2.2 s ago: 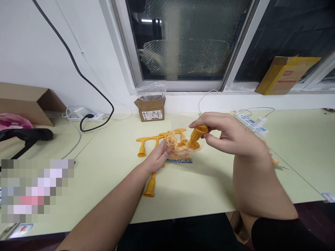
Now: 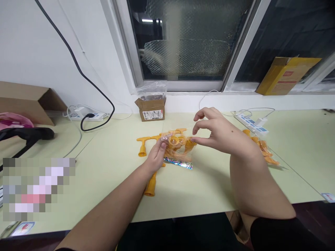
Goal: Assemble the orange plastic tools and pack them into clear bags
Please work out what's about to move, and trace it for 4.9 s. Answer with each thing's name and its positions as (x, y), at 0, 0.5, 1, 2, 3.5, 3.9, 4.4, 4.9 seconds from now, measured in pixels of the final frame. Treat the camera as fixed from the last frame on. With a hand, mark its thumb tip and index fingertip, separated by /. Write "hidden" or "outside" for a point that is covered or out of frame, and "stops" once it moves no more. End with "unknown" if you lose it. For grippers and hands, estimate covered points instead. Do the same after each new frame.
clear bag of orange tools: (178, 151) (179, 151) (181, 153) (179, 155) (173, 156) (172, 155) (175, 157) (174, 162)
orange T-shaped plastic tool: (152, 182) (152, 182) (156, 169) (199, 132) (183, 152) (182, 153) (184, 154) (182, 161)
left hand: (165, 144)/(172, 138) (168, 141)/(166, 142) (169, 144)/(166, 144) (165, 155)/(166, 148) (154, 134)/(156, 137) (156, 137)/(157, 137) (169, 142)/(164, 144) (167, 138)/(165, 142)
right hand: (195, 138)/(196, 138) (196, 133)/(198, 136) (157, 197)/(150, 196) (204, 143)/(206, 128) (182, 149)/(185, 151) (185, 143)/(188, 147) (191, 132)/(191, 123) (184, 147)/(182, 146)

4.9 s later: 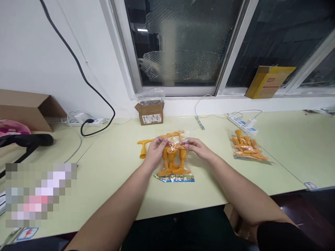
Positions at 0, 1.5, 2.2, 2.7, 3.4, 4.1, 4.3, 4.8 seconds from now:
clear bag of orange tools: (175, 160) (235, 141) (225, 139) stops
clear bag with colorful header: (189, 125) (189, 125) (189, 125) (192, 126) (194, 128) (180, 141) (180, 147) (174, 129)
left hand: (168, 139)/(166, 144) (170, 151)/(173, 151) (165, 150)/(167, 145) (166, 152)/(168, 145) (165, 151)/(167, 145) (167, 144)/(160, 130) (164, 142)/(165, 141) (166, 143)/(168, 143)
right hand: (183, 147)/(181, 146) (206, 137)/(212, 143) (201, 138)/(200, 133) (194, 135)/(192, 131) (197, 137)/(194, 129) (193, 139)/(192, 138) (193, 139)/(192, 139) (195, 134)/(193, 133)

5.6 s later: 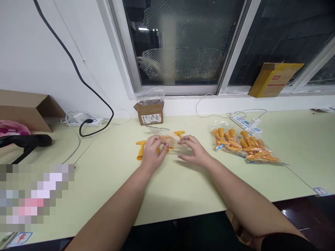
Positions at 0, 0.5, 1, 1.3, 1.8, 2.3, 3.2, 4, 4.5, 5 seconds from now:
clear bag with colorful header: (169, 137) (167, 141) (166, 142) (165, 141) (164, 140) (163, 138) (167, 142) (182, 150) (178, 155) (178, 153)
left hand: (166, 145)/(166, 145) (173, 154)/(173, 148) (167, 149)/(168, 146) (162, 143)/(164, 142) (163, 144)/(167, 145) (169, 149)/(173, 148) (174, 155)/(179, 156) (173, 151)/(167, 143) (167, 140)/(170, 140) (156, 136)/(157, 137)
right hand: (179, 156)/(178, 145) (185, 149)/(182, 149) (179, 155)/(176, 153) (177, 157)/(173, 146) (179, 152)/(174, 153) (174, 159)/(173, 146) (180, 148)/(176, 141) (177, 153)/(178, 135) (174, 158)/(169, 145) (176, 159)/(169, 145)

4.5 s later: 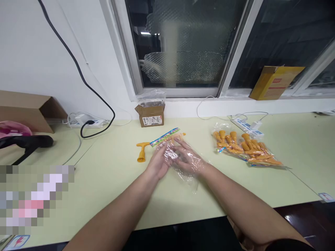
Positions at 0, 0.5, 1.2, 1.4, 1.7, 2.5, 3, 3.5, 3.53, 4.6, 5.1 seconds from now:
clear bag with colorful header: (179, 158) (179, 155) (160, 138) (154, 135) (160, 139) (159, 140) (172, 139) (173, 144) (173, 144) (173, 147) (162, 140)
orange T-shaped plastic tool: (182, 139) (182, 139) (182, 139) (182, 139) (182, 140) (198, 136) (177, 142) (169, 146) (168, 146) (166, 147) (151, 142)
left hand: (168, 142)/(171, 142) (157, 138)/(158, 139) (133, 133)/(137, 133) (126, 134)/(128, 135) (132, 136)/(134, 136) (131, 136)/(133, 137) (140, 136)/(147, 133) (152, 136)/(157, 134) (152, 136)/(157, 134) (158, 138)/(163, 136) (144, 135)/(149, 133)
right hand: (175, 161)/(170, 147) (177, 161)/(170, 147) (189, 153)/(183, 151) (195, 143)/(192, 139) (183, 149)/(182, 141) (204, 135)/(205, 131) (189, 145)/(186, 141) (179, 154)/(175, 145) (179, 156)/(174, 146) (174, 155)/(176, 152) (185, 151)/(185, 155)

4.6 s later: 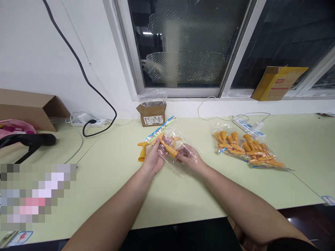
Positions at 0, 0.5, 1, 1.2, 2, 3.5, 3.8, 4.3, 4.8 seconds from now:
clear bag with colorful header: (174, 146) (163, 140) (164, 143) (164, 142) (159, 141) (169, 144) (171, 145) (173, 144) (163, 140)
orange T-shaped plastic tool: (167, 146) (152, 141) (152, 142) (152, 142) (150, 143) (161, 148) (161, 149) (165, 149) (155, 144)
orange T-shaped plastic tool: (173, 144) (173, 144) (173, 144) (178, 144) (196, 135) (172, 148) (173, 142) (171, 140) (156, 133)
left hand: (160, 138)/(164, 136) (145, 134)/(151, 133) (145, 134)/(150, 132) (145, 134)/(150, 133) (143, 136)/(148, 134) (158, 137)/(161, 135) (159, 138)/(164, 136) (173, 147)/(170, 140) (157, 138)/(156, 136)
right hand: (175, 155)/(177, 152) (186, 151)/(186, 155) (174, 156)/(173, 148) (179, 154)/(181, 150) (207, 134)/(207, 136) (176, 156)/(180, 152) (178, 153)/(183, 150) (178, 151)/(177, 143) (186, 150)/(187, 147)

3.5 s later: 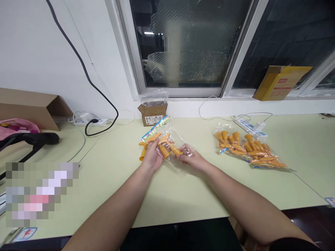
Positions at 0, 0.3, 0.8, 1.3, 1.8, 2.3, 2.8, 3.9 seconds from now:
clear bag with colorful header: (170, 144) (172, 144) (174, 144) (164, 140) (159, 137) (163, 137) (163, 138) (165, 139)
orange T-shaped plastic tool: (162, 148) (162, 148) (166, 149) (156, 144) (150, 141) (152, 142) (153, 141) (157, 143)
orange T-shaped plastic tool: (173, 147) (174, 141) (172, 140) (158, 133) (150, 130) (156, 132) (156, 131) (163, 134)
orange T-shaped plastic tool: (166, 149) (166, 149) (166, 149) (166, 149) (166, 149) (172, 145) hidden (182, 139)
left hand: (159, 137)/(162, 134) (160, 137)/(165, 136) (174, 146)/(171, 140) (158, 137)/(157, 135) (145, 135)/(148, 131) (142, 137)/(150, 130) (141, 137)/(150, 130) (148, 136)/(157, 130)
right hand: (177, 155)/(181, 151) (179, 152)/(184, 149) (179, 151)/(178, 143) (187, 149)/(188, 147) (170, 168)/(164, 157) (178, 158)/(176, 154) unknown

